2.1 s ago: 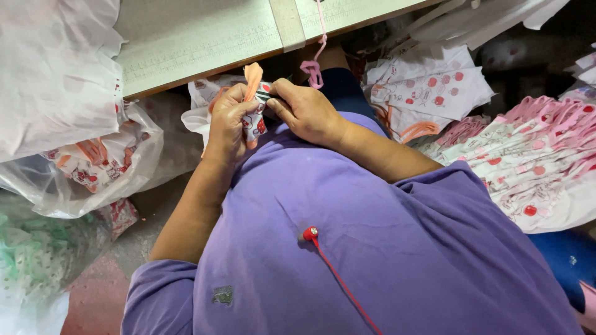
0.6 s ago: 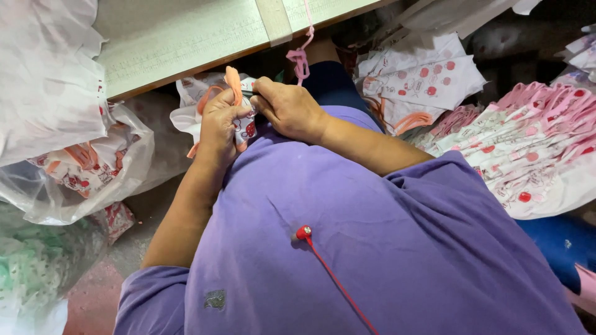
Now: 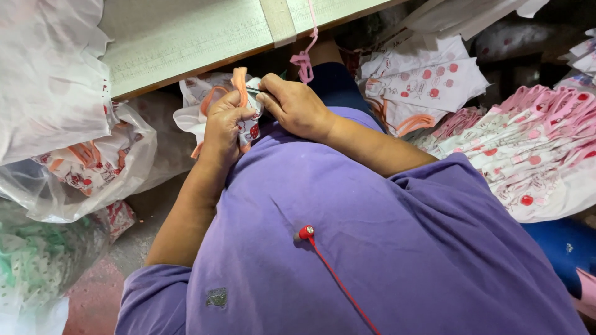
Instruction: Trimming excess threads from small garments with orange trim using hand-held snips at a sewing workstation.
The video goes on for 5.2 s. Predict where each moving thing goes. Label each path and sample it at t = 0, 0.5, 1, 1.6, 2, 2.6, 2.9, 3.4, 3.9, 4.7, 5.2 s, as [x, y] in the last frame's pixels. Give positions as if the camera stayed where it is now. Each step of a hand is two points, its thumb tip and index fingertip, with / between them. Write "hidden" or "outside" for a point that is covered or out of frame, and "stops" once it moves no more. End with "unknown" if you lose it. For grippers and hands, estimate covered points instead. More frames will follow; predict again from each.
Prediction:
white printed garment with orange trim: [248, 115] [247, 113] [248, 115] [249, 116] [256, 115] [263, 98] [253, 110] [259, 107] [246, 113] [243, 96] [242, 103]
black thread snips: [256, 91] [257, 98] [258, 98] [260, 97] [263, 93] [280, 96] [293, 96] [289, 108] [291, 91] [315, 41] [313, 54]
left hand: [254, 114]/[252, 110] [253, 108]/[249, 107] [255, 108]/[250, 108] [252, 110]/[250, 108] [262, 119]/[261, 114] [253, 114]/[252, 110] [238, 131]/[241, 123] [258, 113]/[258, 116] [230, 98]/[234, 105] unknown
right hand: [260, 97]/[257, 92] [261, 103]/[260, 98] [261, 103]/[258, 98] [263, 102]/[261, 96] [264, 97]/[263, 94] [265, 104]/[258, 81] [270, 95]/[271, 98] [264, 107]/[267, 110] [272, 97]/[273, 102] [292, 48]/[296, 56] [290, 62]/[296, 71]

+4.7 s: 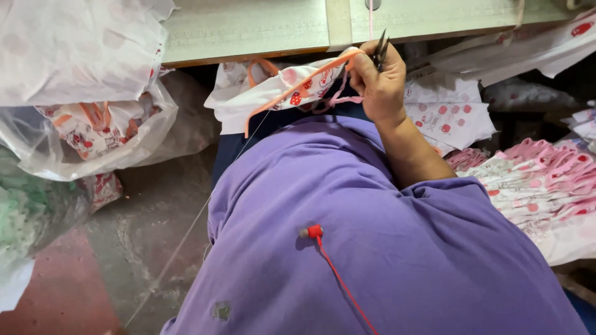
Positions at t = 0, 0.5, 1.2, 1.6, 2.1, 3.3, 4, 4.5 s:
white printed garment with orange trim: [296, 88] [295, 94] [281, 94] [280, 90] [284, 95] [270, 86] [263, 84] [252, 85]
black thread snips: [380, 52] [378, 63] [377, 39] [395, 33] [390, 38] [316, 68] [314, 64] [301, 67]
long orange trim strip: [296, 86] [300, 88] [293, 84] [298, 79] [309, 84] [30, 207] outside [164, 150]
right hand: [356, 53]/[357, 62] [355, 65]/[356, 76] [354, 43]/[360, 49] [369, 40]/[373, 45] [367, 40]/[370, 48] [306, 83]/[310, 82] [305, 77]/[316, 80] [295, 78]/[305, 80]

